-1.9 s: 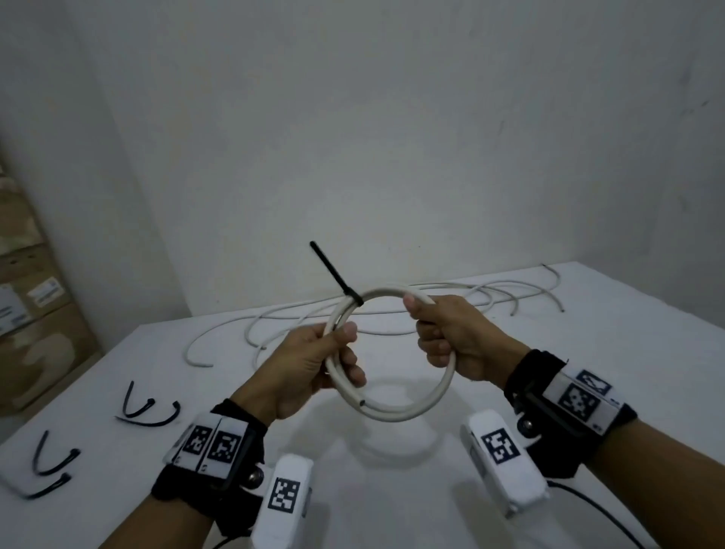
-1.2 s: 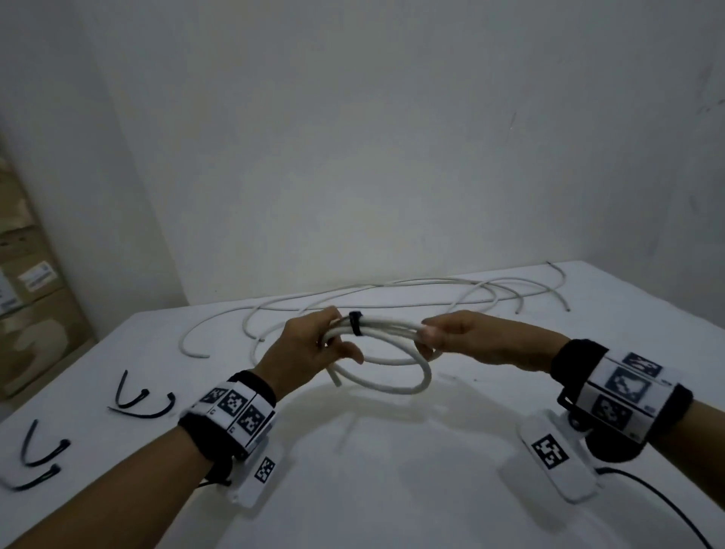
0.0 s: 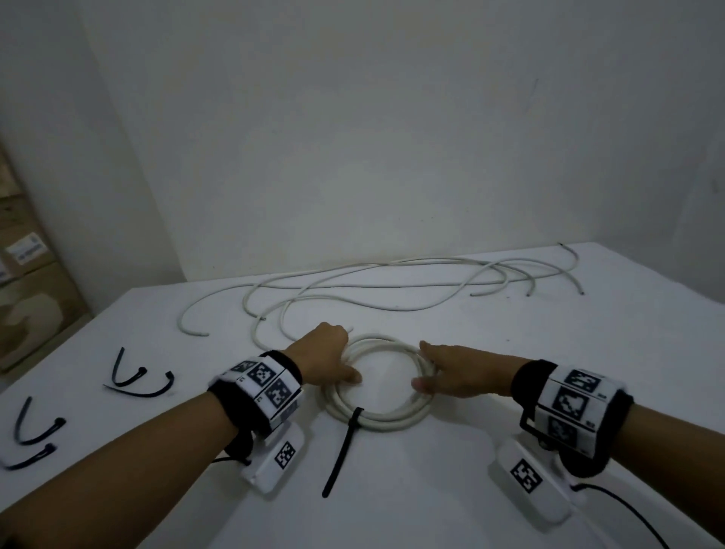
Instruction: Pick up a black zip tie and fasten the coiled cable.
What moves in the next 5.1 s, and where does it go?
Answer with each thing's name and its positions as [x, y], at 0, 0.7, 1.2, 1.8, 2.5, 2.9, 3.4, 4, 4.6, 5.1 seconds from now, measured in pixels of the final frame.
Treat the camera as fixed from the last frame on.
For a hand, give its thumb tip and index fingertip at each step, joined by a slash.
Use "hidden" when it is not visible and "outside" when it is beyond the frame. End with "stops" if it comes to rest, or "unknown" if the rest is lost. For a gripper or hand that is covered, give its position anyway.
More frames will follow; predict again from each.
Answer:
thick white cable: [382, 422] [381, 425] [384, 424] [382, 431] [379, 443] [375, 356] [359, 372] [426, 387] [430, 367] [402, 389]
black zip tie: [344, 447] [344, 447] [344, 447] [344, 447] [322, 431] [309, 437] [335, 388] [375, 314] [381, 314] [376, 310]
left hand: [362, 374]/[335, 360] [339, 364]/[341, 356] [339, 365]/[341, 359] [340, 363]/[339, 353] [338, 365]/[333, 349] [327, 373]/[330, 351] [344, 360]/[341, 352] [381, 317]/[384, 302] [386, 319]/[380, 303] [381, 318]/[384, 294]
right hand: [411, 383]/[420, 356] [405, 375]/[422, 363] [407, 377]/[420, 353] [402, 347]/[429, 360] [398, 424]/[392, 410] [349, 445]/[364, 407] [370, 388]/[383, 389] [383, 323]/[393, 300] [386, 311]/[383, 310] [387, 305]/[387, 309]

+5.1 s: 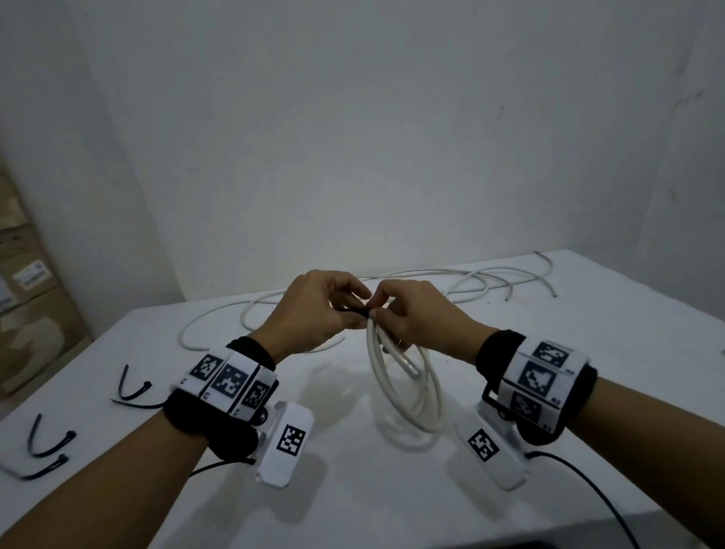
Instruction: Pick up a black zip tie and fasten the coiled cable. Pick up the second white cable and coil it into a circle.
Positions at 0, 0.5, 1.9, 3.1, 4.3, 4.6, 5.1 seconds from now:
thick white cable: [387, 383] [380, 386] [373, 357] [406, 434] [374, 382] [375, 359] [379, 370]
black zip tie: [358, 309] [362, 309] [415, 286] [393, 299] [512, 360] stops
left hand: [367, 321]/[369, 300] [368, 316]/[376, 307] [379, 294]/[374, 302] [378, 308]/[374, 313] [332, 279]/[326, 310] [326, 263]/[325, 299] [320, 250]/[337, 281]
right hand: [372, 309]/[372, 313] [375, 316]/[378, 305] [441, 251]/[431, 238] [393, 320]/[415, 327] [512, 339]/[504, 343] [432, 328]/[434, 326] [411, 263]/[416, 289]

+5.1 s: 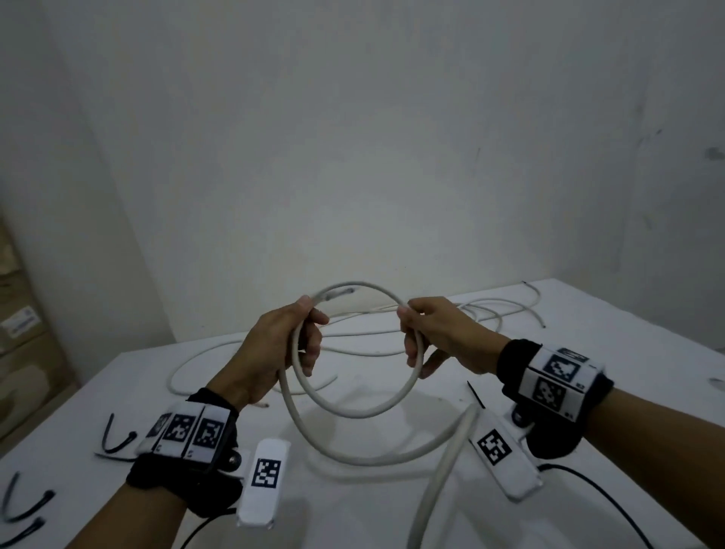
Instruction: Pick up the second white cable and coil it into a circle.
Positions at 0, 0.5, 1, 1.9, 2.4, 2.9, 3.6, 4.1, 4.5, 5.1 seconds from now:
thick white cable: [368, 414] [348, 391] [363, 377] [371, 414] [346, 360] [349, 389] [357, 381] [354, 401] [362, 359] [448, 435]
left hand: [307, 295]/[324, 324] [328, 295]/[342, 332] [303, 320]/[332, 334] [338, 310]/[344, 322] [332, 311]/[335, 327] [315, 311]/[328, 313] [270, 301]/[279, 307] [255, 323]/[266, 327] [260, 254]/[276, 263] [358, 322]/[371, 334]
right hand: [396, 304]/[402, 330] [343, 328]/[353, 342] [353, 277]/[354, 289] [323, 329]/[331, 341] [343, 299]/[345, 309] [326, 312]/[329, 332] [449, 337]/[424, 327] [435, 333]/[416, 348] [486, 283]/[454, 290] [616, 423]/[618, 415]

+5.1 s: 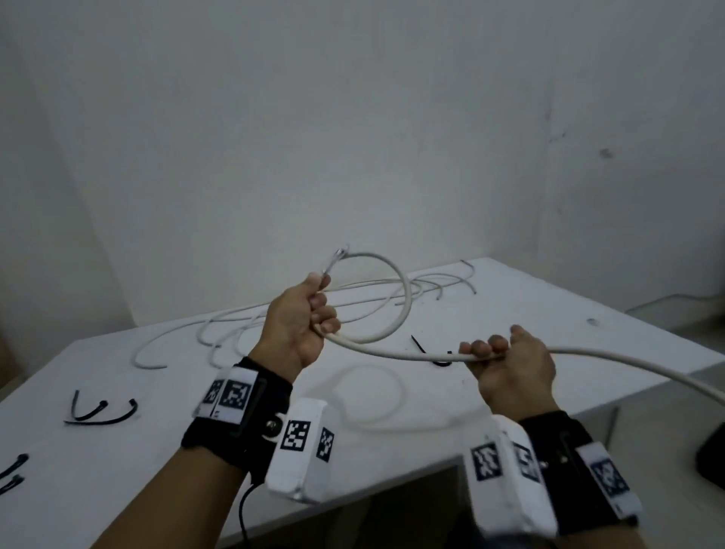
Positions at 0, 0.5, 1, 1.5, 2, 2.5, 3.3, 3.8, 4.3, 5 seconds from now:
thick white cable: [391, 353] [377, 364] [355, 386] [354, 405] [357, 412] [364, 410] [364, 401] [324, 332] [325, 332] [346, 372]
left hand: [319, 273]/[330, 280] [327, 302]/[337, 312] [311, 324]/[322, 329] [323, 327]/[333, 336] [328, 328]/[339, 338] [338, 328]/[349, 334] [334, 320]/[349, 330] [270, 294]/[275, 293] [262, 294]/[274, 300] [285, 293]/[294, 322]
right hand: [506, 334]/[506, 326] [404, 296]/[414, 311] [383, 300]/[379, 311] [370, 308]/[359, 320] [352, 316]/[357, 332] [368, 306]/[377, 329] [370, 299]/[376, 316] [407, 280]/[379, 293] [378, 282]/[362, 293] [367, 279]/[370, 295]

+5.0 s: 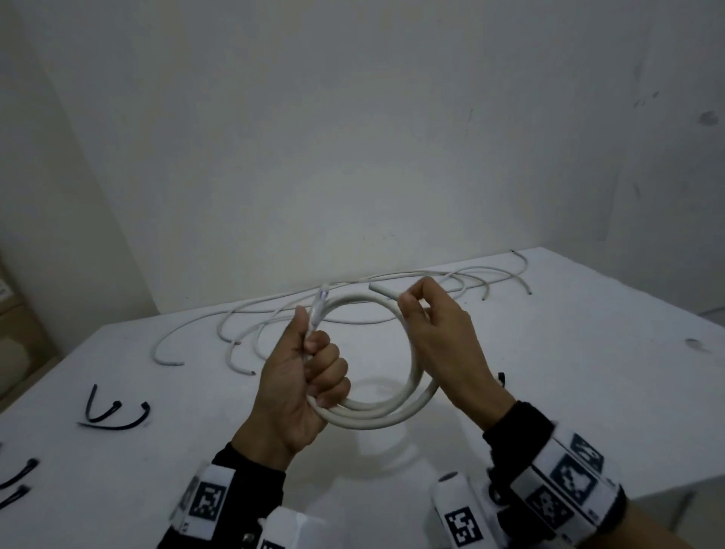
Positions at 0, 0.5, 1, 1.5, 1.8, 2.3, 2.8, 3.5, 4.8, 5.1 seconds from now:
thick white cable: [372, 417] [382, 420] [389, 425] [359, 361] [352, 391] [348, 399] [391, 446] [397, 463] [409, 461] [404, 444]
left hand: [299, 308]/[308, 350] [305, 309]/[316, 356] [320, 314]/[327, 366] [272, 299]/[288, 334] [288, 319]/[287, 344] [275, 320]/[280, 352] [337, 326]/[331, 368] [348, 335]/[369, 342] [392, 329]/[398, 330] [366, 319]/[375, 321]
right hand: [403, 293]/[406, 313] [386, 294]/[395, 306] [380, 316]/[375, 312] [445, 292]/[423, 305] [405, 343]/[393, 369] [422, 361]/[417, 389] [393, 306]/[404, 316] [379, 327]/[393, 333] [394, 286]/[382, 326] [418, 297]/[399, 314]

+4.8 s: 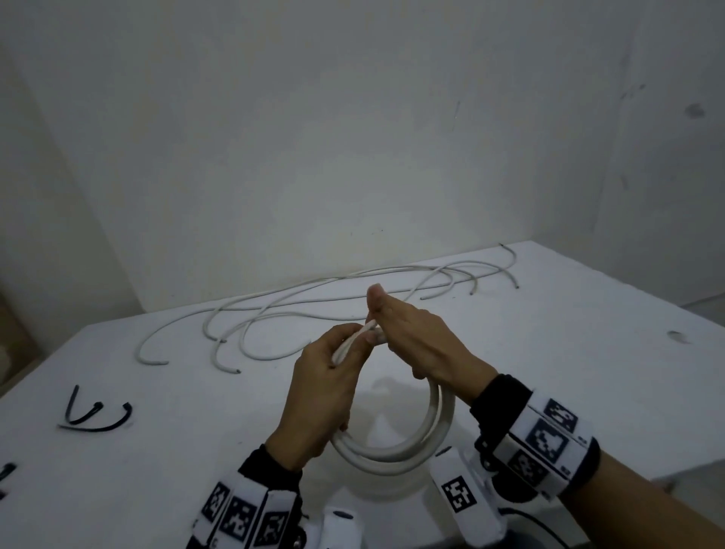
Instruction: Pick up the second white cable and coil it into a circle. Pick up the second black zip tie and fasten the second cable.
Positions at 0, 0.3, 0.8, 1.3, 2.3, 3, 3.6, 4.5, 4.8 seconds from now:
thick white cable: [387, 460] [383, 442] [390, 463] [376, 459] [342, 413] [349, 410] [351, 429] [345, 442] [353, 447]
black zip tie: [483, 372] [483, 372] [483, 372] [483, 372] [458, 363] [371, 341] [340, 304] [338, 319] [342, 328]
left hand: [371, 326]/[378, 327] [345, 316]/[356, 318] [374, 334]/[381, 329] [352, 329]/[370, 353] [324, 300]/[323, 328] [334, 300]/[337, 315] [342, 317]/[344, 337] [341, 327]/[342, 337] [346, 328]/[347, 343]
right hand: [372, 283]/[363, 322] [398, 293]/[379, 311] [400, 292]/[399, 341] [367, 348]/[355, 323] [473, 368]/[484, 371] [378, 342]/[365, 328] [355, 346]/[371, 336] [345, 356]/[344, 369] [346, 367]/[345, 380]

